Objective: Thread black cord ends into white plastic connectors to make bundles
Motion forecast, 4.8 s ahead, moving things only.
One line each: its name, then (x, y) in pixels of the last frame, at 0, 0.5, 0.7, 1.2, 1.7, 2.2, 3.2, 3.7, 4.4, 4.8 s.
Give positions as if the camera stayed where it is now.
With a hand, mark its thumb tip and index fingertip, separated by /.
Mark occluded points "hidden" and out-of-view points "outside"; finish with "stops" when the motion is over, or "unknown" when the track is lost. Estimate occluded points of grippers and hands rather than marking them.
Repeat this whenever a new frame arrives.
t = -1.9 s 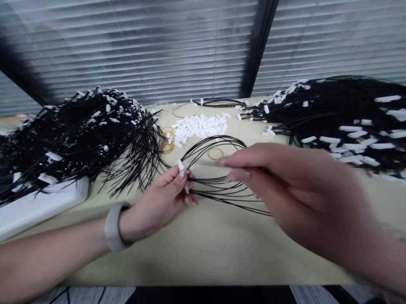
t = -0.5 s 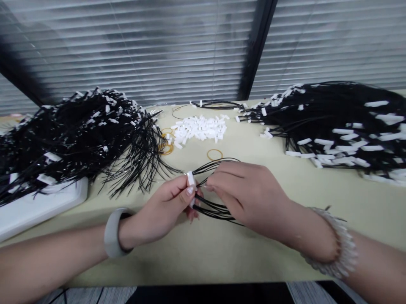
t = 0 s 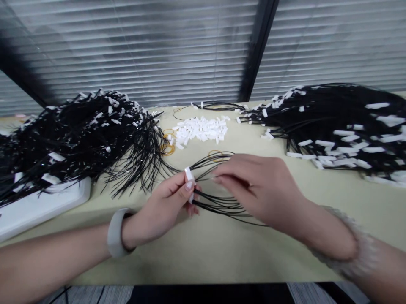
looped black cord bundle with white connectors: (211, 187) (207, 171) (207, 171) (208, 174) (204, 167) (205, 168) (208, 167) (212, 189) (209, 191) (207, 190)
left hand: (196, 181)/(197, 191) (188, 172)/(190, 180) (189, 174)/(192, 183) (189, 177)/(192, 187) (186, 170)/(188, 179) (185, 171)/(189, 178) (186, 172)/(190, 181) (196, 183)/(202, 194) (202, 188)/(203, 202) (199, 183)/(201, 195)
right hand: (223, 177)/(217, 178) (229, 180)/(236, 189) (221, 192)/(226, 201) (216, 192)/(225, 206) (224, 189)/(222, 199) (226, 185)/(231, 193) (334, 97)/(321, 75) (225, 178)/(220, 187) (224, 185)/(219, 191) (217, 180)/(214, 186)

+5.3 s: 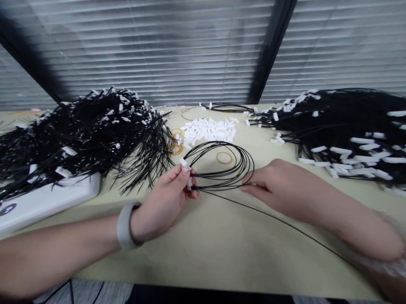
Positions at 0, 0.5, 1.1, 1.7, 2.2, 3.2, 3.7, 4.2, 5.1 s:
looped black cord bundle with white connectors: (219, 169) (217, 169) (220, 186) (220, 187) (218, 189) (218, 190) (206, 164) (204, 162) (203, 167)
left hand: (192, 168)/(194, 176) (192, 168)/(195, 177) (204, 182)/(208, 194) (204, 182)/(209, 195) (206, 186)/(210, 200) (210, 188)/(211, 204) (188, 164)/(189, 174) (186, 164)/(187, 174) (187, 168)/(189, 179)
right hand: (246, 185)/(251, 194) (306, 147)/(277, 119) (240, 182)/(231, 188) (237, 186)/(233, 195) (229, 188)/(224, 194) (223, 191)/(219, 199) (230, 189)/(241, 186) (248, 161)/(247, 157) (270, 99)/(266, 89)

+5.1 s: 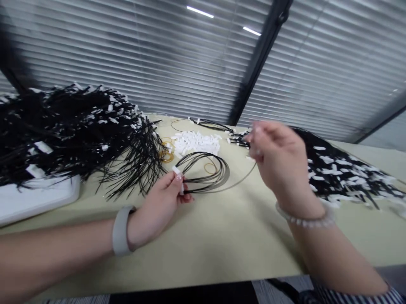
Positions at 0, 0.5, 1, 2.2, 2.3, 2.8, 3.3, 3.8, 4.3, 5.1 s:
looped black cord bundle with white connectors: (202, 173) (204, 192) (204, 194) (203, 195) (203, 195) (205, 197) (205, 197) (210, 193) (207, 199) (208, 200)
left hand: (184, 174)/(185, 184) (194, 185)/(195, 197) (194, 187)/(196, 199) (195, 189)/(196, 203) (196, 190)/(197, 203) (197, 194)/(200, 205) (197, 194)/(196, 209) (195, 188)/(196, 203) (197, 191)/(197, 204) (197, 194)/(198, 207)
right hand: (255, 129)/(253, 123) (207, 184)/(204, 188) (206, 184)/(202, 189) (211, 189)/(212, 186) (211, 191)/(206, 187) (213, 196)/(203, 201) (206, 197)/(201, 206) (221, 186)/(211, 177) (216, 191)/(203, 186) (212, 199)/(202, 196)

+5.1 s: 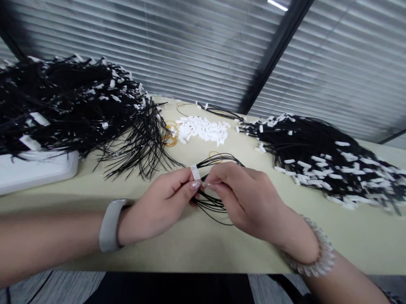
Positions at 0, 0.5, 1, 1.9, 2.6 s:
looped black cord bundle with white connectors: (213, 189) (214, 179) (215, 178) (214, 178) (217, 175)
left hand: (201, 182)/(201, 195) (200, 178)/(200, 190) (200, 186)/(198, 201) (200, 180)/(200, 194) (200, 194)/(194, 207)
right hand: (217, 188)/(207, 184) (214, 186)/(204, 179) (208, 195)/(198, 198) (210, 188)/(205, 188) (216, 195)/(208, 204)

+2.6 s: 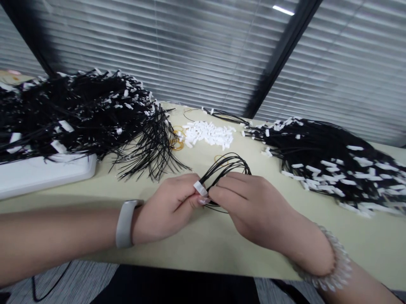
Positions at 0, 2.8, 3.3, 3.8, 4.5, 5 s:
right hand: (221, 196)/(213, 205) (346, 154)/(390, 147) (333, 161)/(384, 148) (332, 160)/(390, 145) (321, 166)/(377, 139) (322, 168)/(379, 139)

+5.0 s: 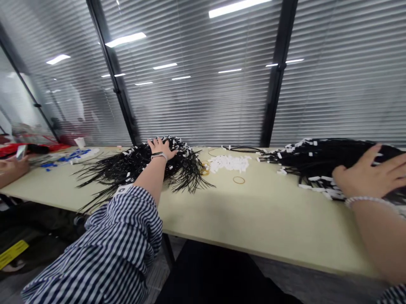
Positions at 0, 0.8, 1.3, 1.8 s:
left hand: (178, 152)/(167, 143) (188, 155)/(183, 140) (217, 167)/(221, 140) (200, 196)/(220, 157)
right hand: (343, 179)/(377, 144) (337, 165)/(375, 145) (346, 171)/(372, 146) (338, 173)/(365, 146)

